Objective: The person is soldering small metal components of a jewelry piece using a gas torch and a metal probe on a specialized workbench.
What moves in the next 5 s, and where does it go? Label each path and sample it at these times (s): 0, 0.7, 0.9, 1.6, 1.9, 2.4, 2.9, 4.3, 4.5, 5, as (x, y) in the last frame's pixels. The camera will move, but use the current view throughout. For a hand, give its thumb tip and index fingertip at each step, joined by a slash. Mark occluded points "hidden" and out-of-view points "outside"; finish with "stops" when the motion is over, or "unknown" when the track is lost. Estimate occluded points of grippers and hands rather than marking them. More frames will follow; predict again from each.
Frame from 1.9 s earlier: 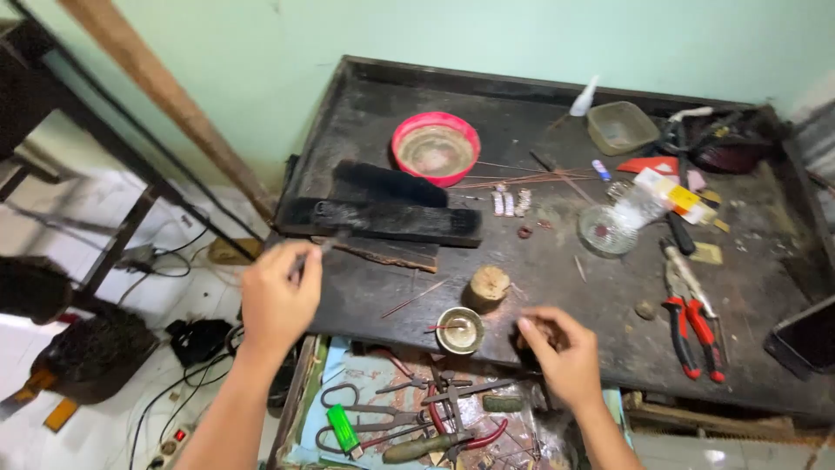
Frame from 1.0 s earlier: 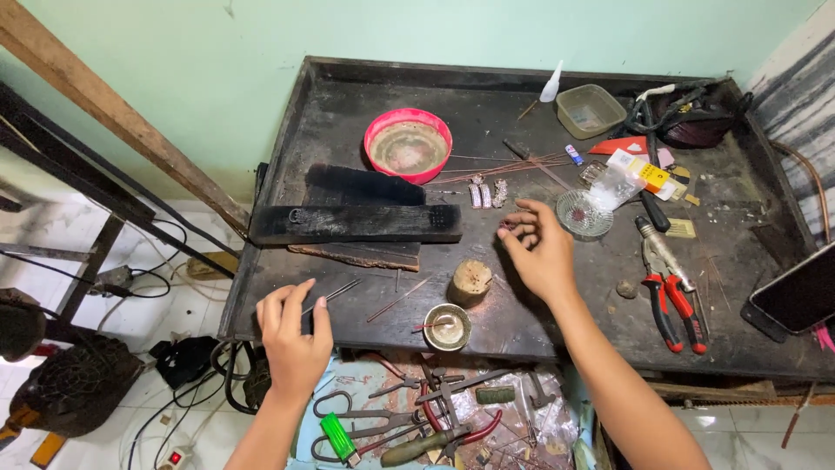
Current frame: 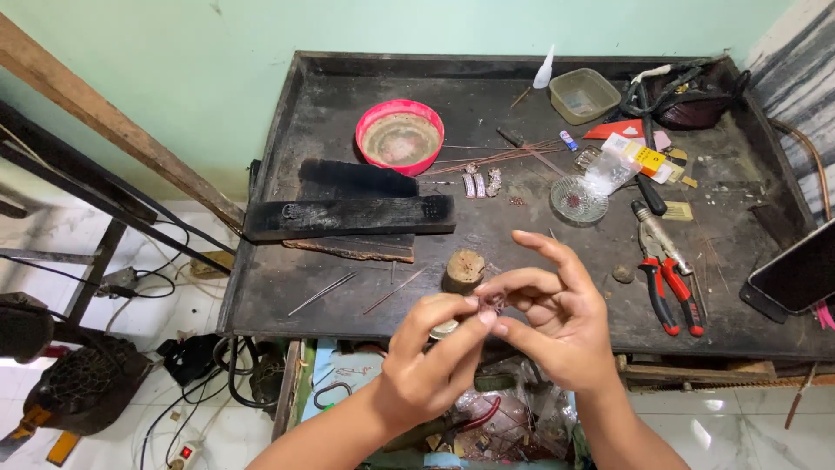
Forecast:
ornate copper ring: (493, 303) (481, 285) (480, 285) (481, 283) (479, 280) (485, 281) (481, 297) (487, 313) (486, 318) (489, 320)
left hand: (476, 331)/(487, 316) (468, 300)/(466, 285) (466, 299)/(462, 284) (465, 305)/(464, 281) (469, 293)/(466, 273) (474, 296)/(475, 277) (468, 318)/(467, 290) (417, 323)/(417, 322) stops
right hand: (496, 321)/(521, 237) (486, 303)/(501, 288) (487, 303)/(502, 287) (487, 300)/(507, 295) (489, 302)/(507, 301) (486, 301)/(500, 276) (486, 312)/(490, 296) (490, 330)/(496, 308) stops

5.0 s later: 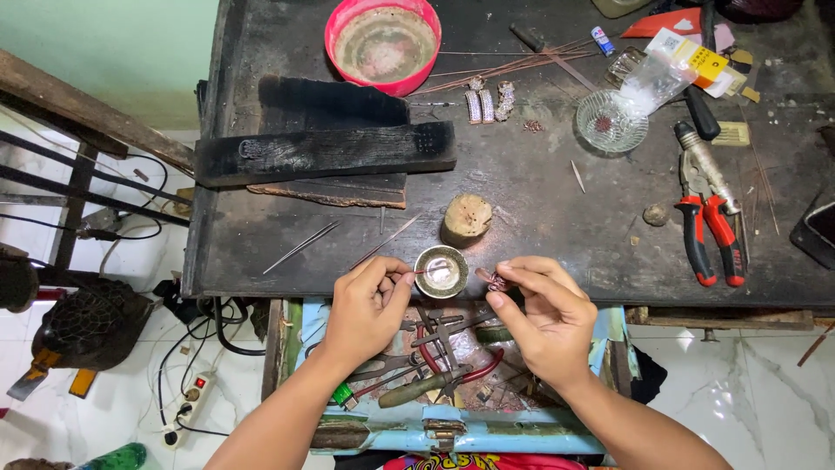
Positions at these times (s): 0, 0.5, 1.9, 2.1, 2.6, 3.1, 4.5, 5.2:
ornate copper ring: (493, 281) (487, 267) (482, 261) (479, 260) (473, 268) (465, 284) (466, 282) (491, 258)
right hand: (493, 296)/(503, 270) (490, 282)/(498, 260) (485, 274)/(496, 255) (483, 276)/(494, 252) (480, 281)/(489, 256) (468, 297)/(480, 265) (469, 296)/(473, 272) (494, 273)/(505, 245)

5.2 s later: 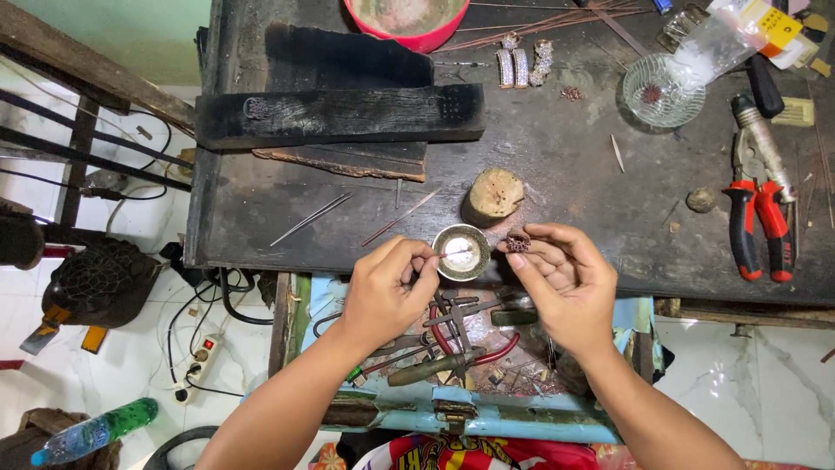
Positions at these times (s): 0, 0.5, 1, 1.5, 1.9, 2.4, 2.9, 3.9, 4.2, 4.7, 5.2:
ornate copper ring: (517, 243) (512, 241) (510, 242) (500, 250) (497, 254) (497, 257) (496, 258) (503, 254) (503, 254) (515, 243) (512, 244)
thin red-handled probe: (446, 255) (442, 248) (451, 257) (454, 266) (455, 268) (456, 268) (456, 268) (450, 265) (441, 251) stops
right hand: (519, 260)/(534, 229) (520, 258)/(533, 229) (517, 258)/(532, 229) (508, 267)/(520, 236) (504, 272)/(514, 243) (503, 273)/(513, 246) (505, 274)/(514, 248) (513, 269)/(524, 243) (517, 267)/(527, 237) (519, 261)/(532, 228) (514, 261)/(522, 235)

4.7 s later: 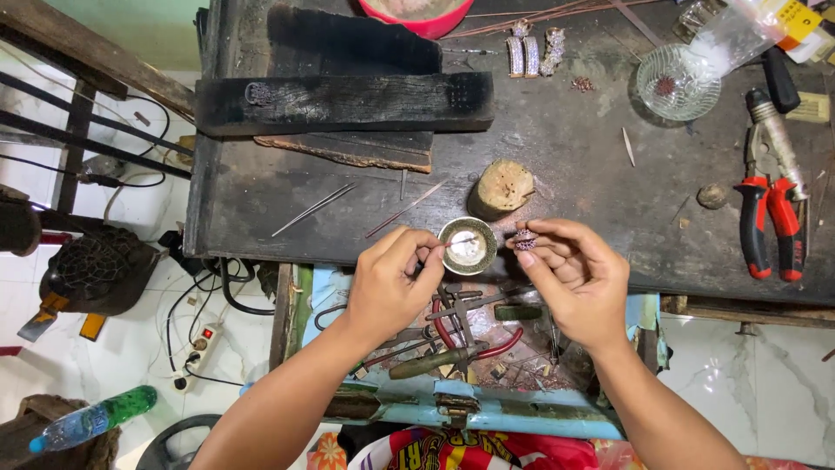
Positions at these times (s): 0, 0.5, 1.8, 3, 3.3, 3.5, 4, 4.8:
ornate copper ring: (523, 239) (520, 239) (504, 257) stops
thin red-handled probe: (453, 243) (454, 247) (465, 263) (464, 265) (464, 265) (464, 265) (463, 265) (449, 253)
left hand: (436, 249)/(436, 251) (435, 252)/(438, 256) (445, 267)/(445, 270) (447, 270)/(447, 270) (448, 270)/(448, 270) (445, 271)/(445, 271) (445, 270)/(445, 272) (429, 254)/(431, 260)
right hand: (527, 256)/(541, 224) (522, 256)/(531, 231) (502, 265)/(515, 248) (503, 266)/(513, 250) (501, 267)/(511, 251) (500, 267)/(510, 251) (502, 269)/(510, 249) (502, 271)/(511, 242)

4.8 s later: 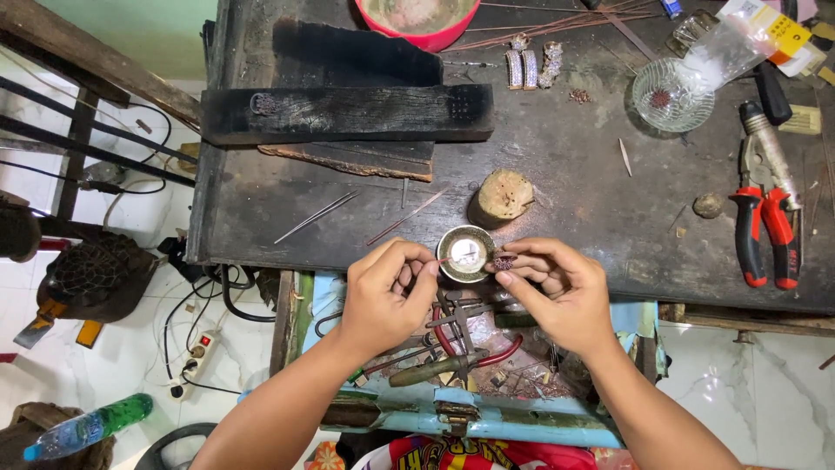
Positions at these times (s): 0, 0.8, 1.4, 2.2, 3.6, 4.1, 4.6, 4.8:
ornate copper ring: (504, 261) (513, 245) (514, 244) (501, 258) (499, 263) (510, 251) (513, 243) (513, 244)
thin red-handled probe: (450, 258) (458, 253) (461, 261) (464, 269) (465, 270) (452, 257) (458, 257) (461, 263)
left hand: (430, 259)/(432, 265) (440, 260)/(440, 262) (445, 268)/(444, 272) (444, 272)/(446, 274) (446, 271)/(447, 273) (435, 260)/(433, 266) (442, 265)/(441, 268) (444, 268)/(443, 274)
right hand: (502, 276)/(511, 247) (515, 263)/(526, 235) (519, 262)/(527, 234) (502, 273)/(511, 248) (498, 274)/(507, 251) (510, 266)/(522, 233) stops

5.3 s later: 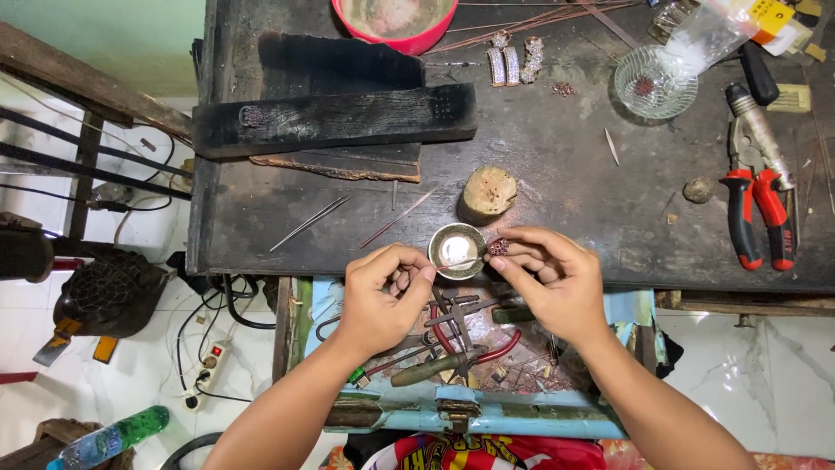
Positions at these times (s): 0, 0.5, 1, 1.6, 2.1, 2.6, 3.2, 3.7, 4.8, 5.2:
thin red-handled probe: (450, 265) (453, 267) (453, 266) (453, 266) (442, 261) (445, 254) (448, 260) (452, 264) (451, 266) (435, 256)

